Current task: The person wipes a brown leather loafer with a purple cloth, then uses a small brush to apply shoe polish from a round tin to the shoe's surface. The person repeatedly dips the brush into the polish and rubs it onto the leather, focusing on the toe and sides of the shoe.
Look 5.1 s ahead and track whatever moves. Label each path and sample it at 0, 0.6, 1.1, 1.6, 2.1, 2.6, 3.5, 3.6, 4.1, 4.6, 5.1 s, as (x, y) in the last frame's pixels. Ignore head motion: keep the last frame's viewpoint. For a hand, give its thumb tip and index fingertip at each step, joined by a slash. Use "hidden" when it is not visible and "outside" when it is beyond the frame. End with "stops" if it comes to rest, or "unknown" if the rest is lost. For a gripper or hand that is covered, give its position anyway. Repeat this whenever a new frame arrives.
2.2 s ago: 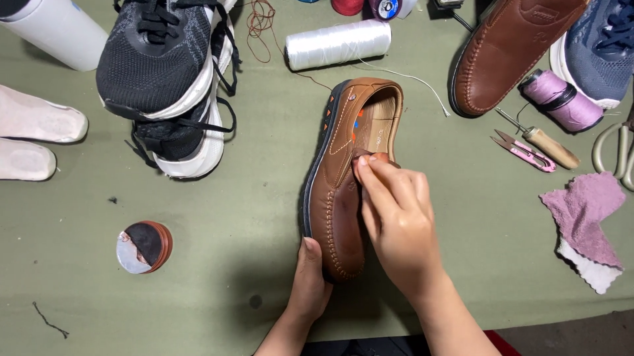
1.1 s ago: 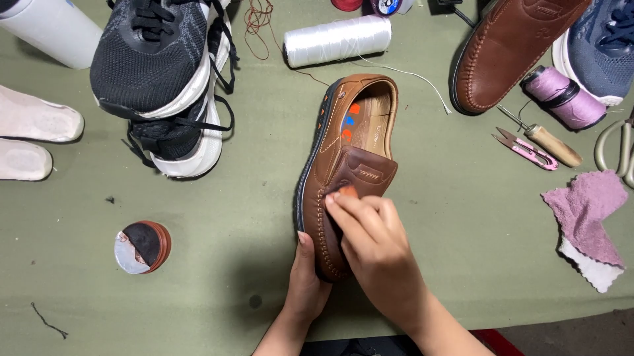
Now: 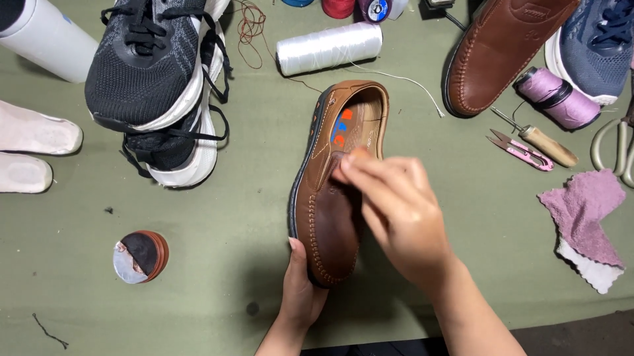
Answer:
brown leather loafer: (337, 183) (334, 181) (334, 181) (335, 181) (333, 181) (331, 182) (335, 177) (344, 167) (360, 165) (352, 159) (350, 160)
small orange polish sponge: (352, 161) (356, 167) (360, 156) (379, 172) (351, 232) (359, 168) (353, 191) (365, 160) (377, 190) (368, 187) (384, 173)
left hand: (293, 237)/(327, 210) (287, 235)/(325, 211) (287, 231)/(322, 211) (285, 231)/(320, 210) (283, 232)/(325, 210) (285, 233)/(320, 206) (292, 229)/(330, 205) (305, 223)/(342, 196) (333, 242)/(349, 232) (306, 140)/(321, 129) (294, 121)/(313, 93)
right hand: (358, 190)/(342, 169) (363, 198)/(344, 176) (367, 182)/(350, 163) (384, 194)/(372, 177) (355, 255)/(342, 237) (357, 199)/(347, 173) (362, 220)/(343, 201) (376, 191)/(361, 165) (377, 218)/(368, 193) (367, 202)/(366, 194) (380, 175)/(380, 171)

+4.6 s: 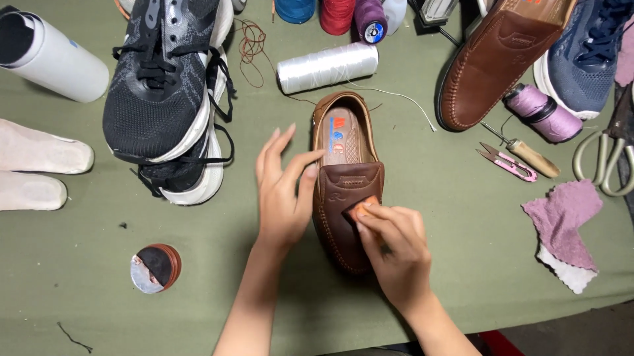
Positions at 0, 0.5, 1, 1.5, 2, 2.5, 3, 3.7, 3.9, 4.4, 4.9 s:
brown leather loafer: (349, 182) (347, 183) (372, 184) (368, 181) (367, 182) (369, 181) (368, 182) (374, 183) (373, 182) (376, 183) (379, 184)
small orange polish sponge: (364, 208) (377, 195) (404, 184) (401, 178) (401, 177) (393, 179) (393, 179) (406, 190) (388, 191) (421, 194) (422, 192)
left hand: (307, 169)/(320, 155) (295, 149)/(312, 118) (317, 169)/(365, 176) (312, 168)/(364, 176) (306, 167)/(366, 175) (305, 167)/(366, 174) (303, 167)/(365, 173) (309, 167)/(367, 175) stops
right hand: (362, 221)/(362, 215) (374, 197)/(374, 194) (389, 182)/(393, 181) (384, 173)/(383, 179) (382, 172)/(379, 178) (374, 176)/(371, 182) (375, 179)/(373, 184) (384, 186)/(383, 194) (377, 190)/(378, 197) (408, 189)/(412, 189) (410, 186)/(412, 187)

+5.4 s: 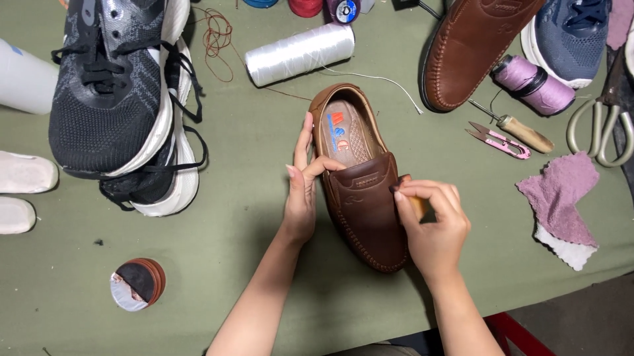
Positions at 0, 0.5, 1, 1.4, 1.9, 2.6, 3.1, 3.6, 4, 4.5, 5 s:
brown leather loafer: (360, 178) (359, 179) (358, 179) (358, 178) (360, 179) (360, 177) (359, 179) (358, 178) (360, 179) (362, 181) (329, 169)
small orange polish sponge: (411, 197) (395, 196) (379, 195) (387, 178) (397, 177) (370, 190) (362, 176) (349, 175) (396, 196) (394, 217) (359, 204)
left hand: (290, 164)/(350, 168) (293, 166)/(350, 168) (293, 167)/(349, 169) (294, 167)/(349, 169) (295, 166)/(349, 169) (297, 166)/(349, 170) (296, 166)/(348, 170) (297, 166)/(347, 170) (296, 169)/(348, 168) (295, 169)/(348, 175) (260, 155)/(319, 164)
right hand: (398, 190)/(400, 192) (387, 196)/(387, 200) (370, 194)/(370, 199) (373, 178)/(373, 183) (383, 175)/(382, 178) (365, 192)/(365, 197) (357, 182)/(356, 188) (344, 188)/(339, 186) (387, 202)/(392, 197) (386, 228)/(389, 214) (353, 216)/(356, 197)

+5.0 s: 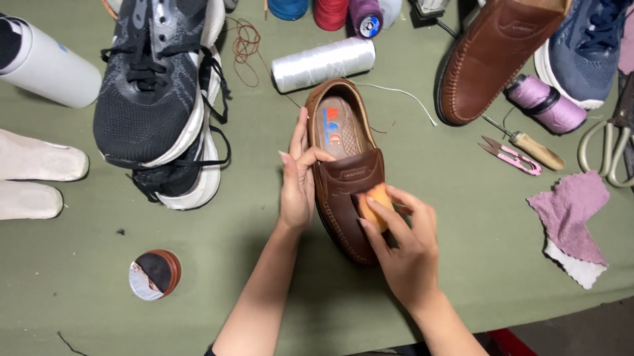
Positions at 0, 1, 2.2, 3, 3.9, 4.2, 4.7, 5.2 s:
small orange polish sponge: (374, 207) (356, 200) (387, 205) (386, 171) (354, 251) (385, 202) (385, 216) (385, 162)
right hand: (368, 218)/(372, 200) (353, 205)/(354, 203) (377, 204)/(378, 199) (373, 169)/(375, 167) (349, 258)/(348, 254) (381, 209)/(384, 216) (385, 219)/(385, 218) (377, 155)/(379, 154)

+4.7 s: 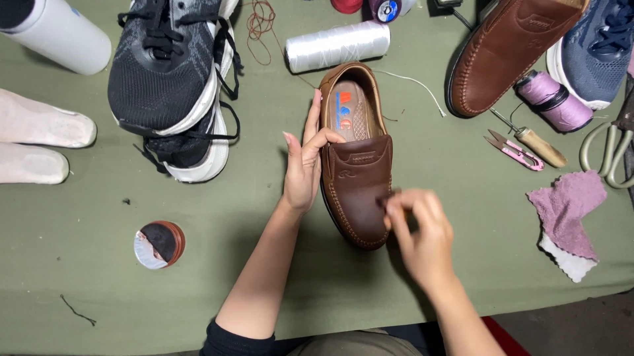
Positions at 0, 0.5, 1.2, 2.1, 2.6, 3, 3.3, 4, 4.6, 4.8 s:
small orange polish sponge: (390, 202) (395, 149) (389, 149) (373, 158) (387, 150) (393, 150) (395, 146) (396, 150) (401, 156) (403, 151)
right hand: (389, 205)/(390, 204) (387, 141)/(389, 140) (390, 147)/(389, 147) (369, 163)/(366, 156) (380, 156)/(377, 153) (387, 153)/(382, 150) (389, 148)/(385, 146) (388, 157)/(387, 155) (392, 165)/(393, 159) (395, 161)/(396, 155)

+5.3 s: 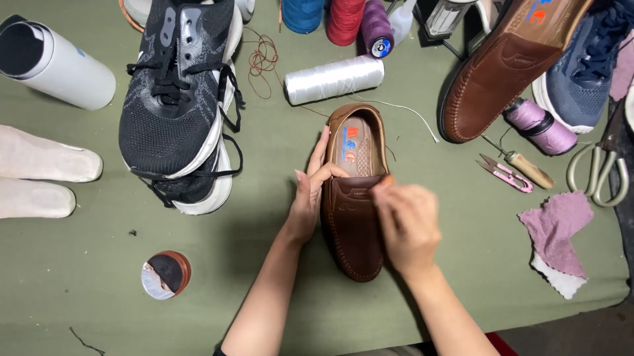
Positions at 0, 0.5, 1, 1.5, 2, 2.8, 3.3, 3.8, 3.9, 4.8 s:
small orange polish sponge: (384, 184) (344, 181) (378, 175) (389, 184) (354, 196) (343, 182) (342, 199) (345, 194) (347, 197) (338, 175)
left hand: (300, 173)/(356, 182) (294, 168)/(352, 182) (295, 168)/(354, 181) (299, 171)/(358, 184) (297, 173)/(357, 183) (295, 173)/(357, 184) (297, 171)/(356, 184) (296, 173)/(357, 184) (296, 173)/(359, 185) (301, 168)/(327, 137)
right hand: (373, 197)/(371, 193) (343, 196)/(338, 193) (363, 193)/(361, 190) (376, 199)/(374, 196) (350, 203)/(347, 200) (341, 191)/(337, 192) (336, 205)/(334, 208) (341, 202)/(337, 205) (343, 207)/(339, 210) (336, 185)/(334, 187)

